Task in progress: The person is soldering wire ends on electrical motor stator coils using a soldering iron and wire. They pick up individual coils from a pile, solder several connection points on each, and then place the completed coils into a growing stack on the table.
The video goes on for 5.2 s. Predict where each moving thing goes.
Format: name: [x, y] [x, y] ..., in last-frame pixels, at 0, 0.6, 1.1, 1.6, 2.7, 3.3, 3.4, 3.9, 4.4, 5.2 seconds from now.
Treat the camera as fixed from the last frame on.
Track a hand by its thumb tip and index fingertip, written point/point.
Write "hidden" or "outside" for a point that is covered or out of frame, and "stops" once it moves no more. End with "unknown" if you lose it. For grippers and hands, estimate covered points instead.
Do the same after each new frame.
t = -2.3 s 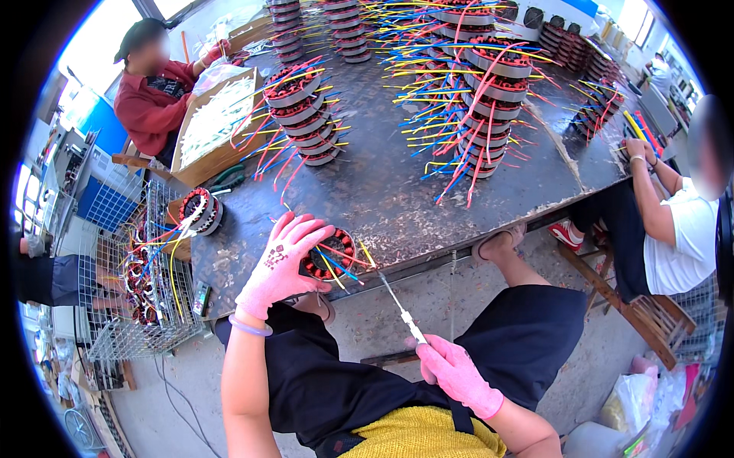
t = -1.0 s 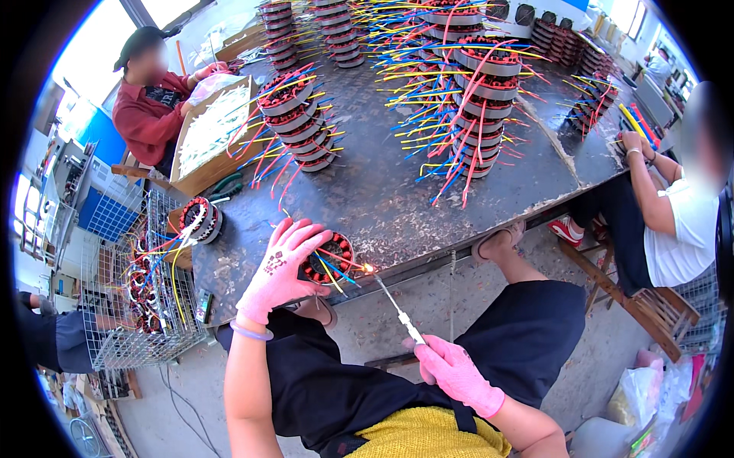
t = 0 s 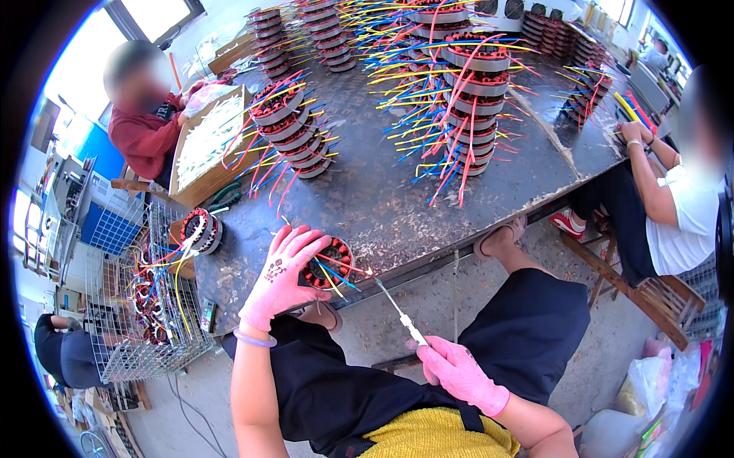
stator coil with red, blue and yellow leads: [326, 262] hidden hidden hidden [311, 252] [315, 270] [316, 268] [319, 262] [335, 265] [333, 264]
soldering torch with white handle: [411, 326] [409, 326] [410, 327] [409, 326] [490, 306] [495, 306] [495, 306] [493, 305] [436, 324] [420, 323]
right hand: [422, 350]/[408, 349] [420, 350]/[408, 348] [420, 351]/[408, 349] [420, 350]/[408, 348] [495, 326]/[493, 350] [503, 326]/[499, 351] [503, 327]/[499, 352] [502, 331]/[498, 356] [450, 348]/[434, 345] [434, 346]/[419, 345]

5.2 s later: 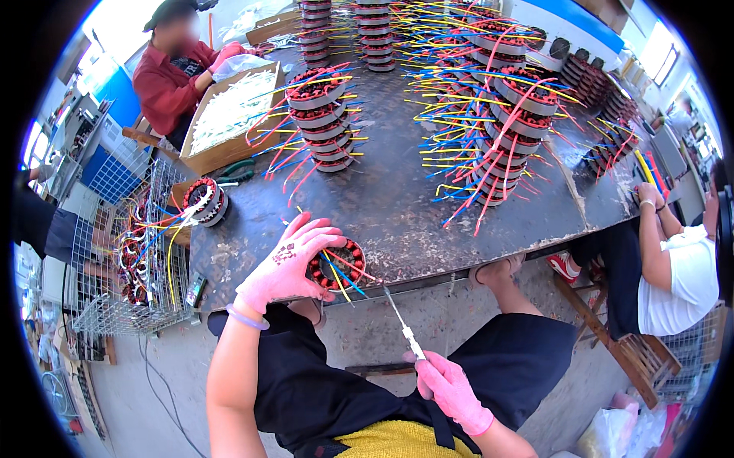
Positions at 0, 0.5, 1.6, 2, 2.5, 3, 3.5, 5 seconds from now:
stator coil with red, blue and yellow leads: [337, 264] [337, 265] hidden hidden [336, 269] [342, 294] [355, 352] [309, 77]
soldering torch with white handle: [411, 339] [411, 340] [411, 340] [410, 340] [429, 338] [489, 331] [512, 328] [526, 315]
right hand: [421, 364]/[405, 360] [421, 365]/[406, 362] [418, 366]/[405, 360] [418, 366]/[404, 360] [436, 363]/[420, 357] [495, 358]/[472, 351] [514, 351]/[500, 365] [526, 338]/[517, 363]

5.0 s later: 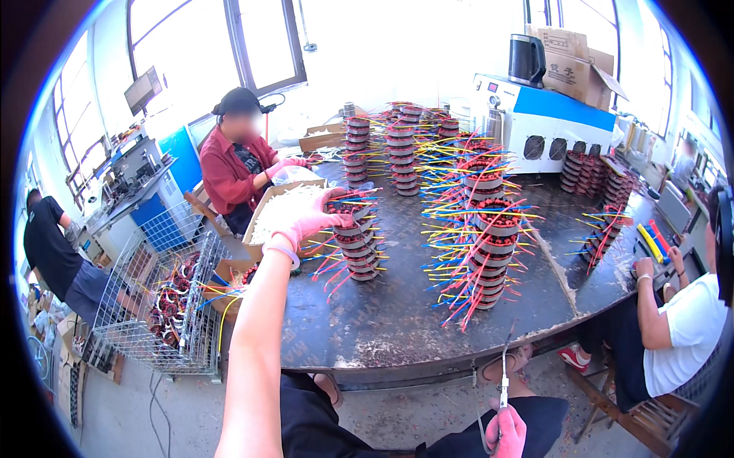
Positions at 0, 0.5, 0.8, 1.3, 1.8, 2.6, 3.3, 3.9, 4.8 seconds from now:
stator coil with red, blue and yellow leads: [349, 210] [350, 208] [349, 205] [346, 322] [352, 332] stops
left hand: [357, 221]/[346, 193] [354, 226]/[345, 192] [355, 218]/[343, 187] [343, 348]/[342, 302] [348, 255]/[340, 202] [363, 250]/[360, 198] [363, 246]/[360, 196] [355, 250]/[362, 197] [361, 253]/[363, 192]
right hand: [504, 408]/[496, 429] [503, 412]/[495, 432] [506, 412]/[497, 433] [513, 415]/[497, 410] [514, 414]/[503, 436] [510, 415]/[500, 435] [510, 414]/[499, 429] [509, 415]/[493, 412] [511, 413]/[495, 409]

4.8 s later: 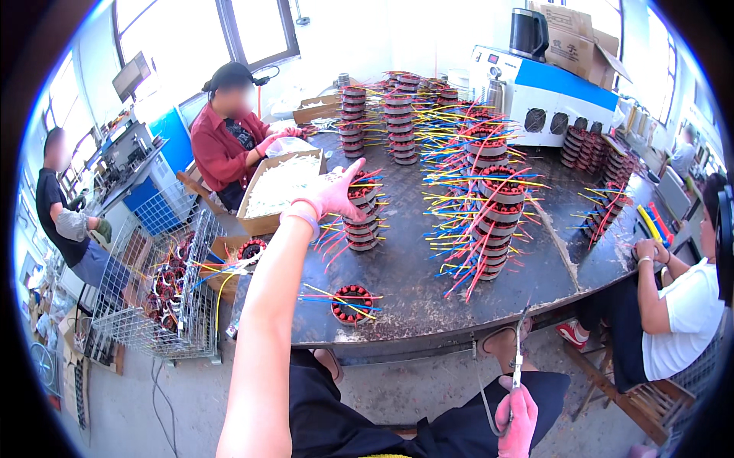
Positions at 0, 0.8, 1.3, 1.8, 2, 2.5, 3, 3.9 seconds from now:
stator coil with red, blue and yellow leads: [352, 305] [352, 305] [352, 305] [352, 305] [352, 306] [336, 185] [357, 172] [355, 175]
left hand: [359, 222]/[360, 160] [358, 216]/[358, 159] [359, 218]/[361, 159] [350, 281]/[355, 218] [345, 333]/[358, 280] [339, 218]/[338, 160] [357, 201]/[356, 148] [359, 209]/[356, 151]
right hand: [517, 388]/[500, 383] [517, 387]/[502, 382] [514, 389]/[498, 385] [520, 390]/[505, 386] [514, 391]/[497, 386] [516, 388]/[505, 408] [519, 387]/[507, 403] [515, 390]/[504, 410]

